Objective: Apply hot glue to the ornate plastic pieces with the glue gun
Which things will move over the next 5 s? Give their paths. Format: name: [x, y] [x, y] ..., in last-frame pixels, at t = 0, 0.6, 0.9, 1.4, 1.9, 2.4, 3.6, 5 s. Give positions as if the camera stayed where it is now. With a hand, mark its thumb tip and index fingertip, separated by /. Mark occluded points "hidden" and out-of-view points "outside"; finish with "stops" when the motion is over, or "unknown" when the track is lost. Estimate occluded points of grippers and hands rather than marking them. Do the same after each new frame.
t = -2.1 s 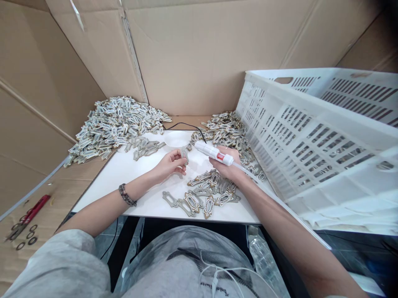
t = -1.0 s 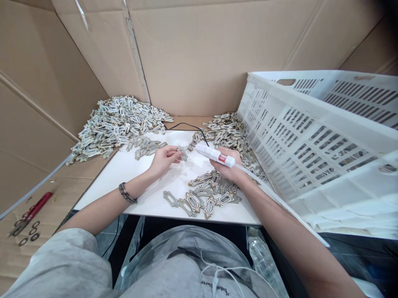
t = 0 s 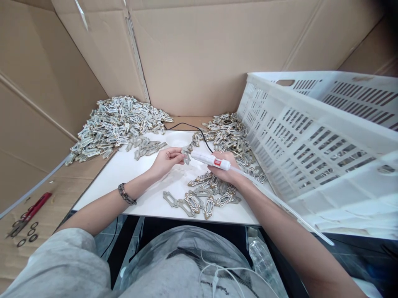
white hot glue gun: [210, 159] [209, 159] [210, 157] [212, 155] [214, 153] [214, 153] [213, 154] [222, 148]
ornate plastic piece: [186, 156] [187, 156] [187, 155] [158, 146] [160, 146] [160, 146] [160, 146] hidden
ornate plastic piece: hidden hidden hidden hidden hidden [202, 177] [195, 170] [190, 165]
left hand: [187, 157]/[187, 152] [188, 156]/[187, 155] [188, 155]/[187, 154] [155, 145]/[156, 145] [160, 140]/[161, 139] [194, 184]/[200, 177] [189, 168]/[193, 170] [168, 171]/[172, 161]
right hand: [210, 165]/[215, 167] [210, 164]/[217, 167] [211, 162]/[217, 165] [212, 161]/[219, 164] [214, 159]/[220, 163] [214, 158]/[221, 163] [214, 159]/[220, 162] [220, 153]/[226, 157]

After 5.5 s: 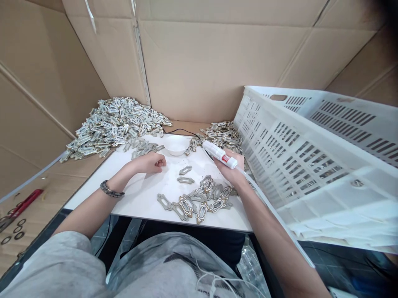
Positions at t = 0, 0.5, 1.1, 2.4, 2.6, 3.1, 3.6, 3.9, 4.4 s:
left hand: [160, 170]/[163, 168] [167, 164]/[166, 167] [181, 168]/[179, 168] [188, 169]/[185, 169] [186, 168]/[185, 168] [185, 165]/[183, 168] [188, 178]/[184, 179] [188, 179]/[186, 177] [188, 183]/[187, 179]

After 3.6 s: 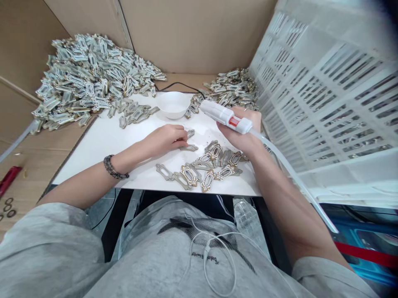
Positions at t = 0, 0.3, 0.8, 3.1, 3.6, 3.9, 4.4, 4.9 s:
white hot glue gun: [225, 116] [225, 117] [225, 116] [224, 118] [222, 117] [225, 116] [230, 110] [231, 112]

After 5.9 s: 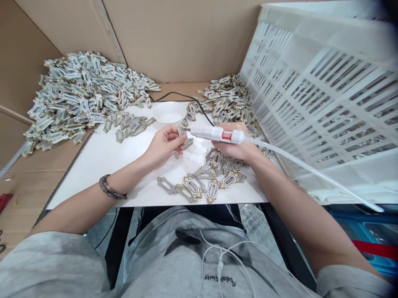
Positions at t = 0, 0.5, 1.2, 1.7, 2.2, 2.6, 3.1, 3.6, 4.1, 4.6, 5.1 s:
white hot glue gun: [216, 134] [217, 133] [217, 134] [215, 134] [220, 128] [222, 126] [223, 127] [218, 132] [219, 131] [219, 131] [221, 127]
left hand: [190, 138]/[183, 137] [190, 137]/[183, 136] [188, 135]/[184, 136] [186, 135]/[183, 136] [192, 141]/[187, 139] [188, 136]/[182, 138] [187, 131]/[183, 131] [189, 133]/[183, 128] [188, 132]/[183, 128] [188, 131]/[186, 130] [190, 133]/[186, 132]
right hand: [214, 141]/[223, 142] [215, 141]/[226, 141] [214, 141]/[224, 141] [213, 141]/[224, 142] [217, 136]/[226, 137] [217, 135]/[228, 135] [215, 137]/[225, 138] [214, 141]/[225, 141] [215, 142]/[227, 140] [214, 141]/[227, 141] [217, 137]/[228, 137]

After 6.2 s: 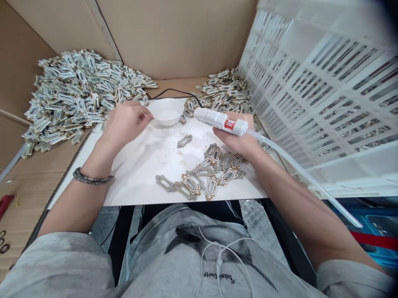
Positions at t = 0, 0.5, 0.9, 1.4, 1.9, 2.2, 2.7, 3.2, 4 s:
ornate plastic piece: [185, 141] [185, 141] [185, 141] [185, 141] [185, 141] [185, 141] [185, 141] [184, 142] [178, 126]
left hand: [152, 116]/[151, 119] [173, 150]/[175, 144] [166, 143]/[167, 143] [169, 143]/[170, 142] [170, 143]/[171, 143] [166, 138]/[172, 136] [172, 137]/[174, 136] [181, 144]/[181, 142] [186, 136]/[176, 135]

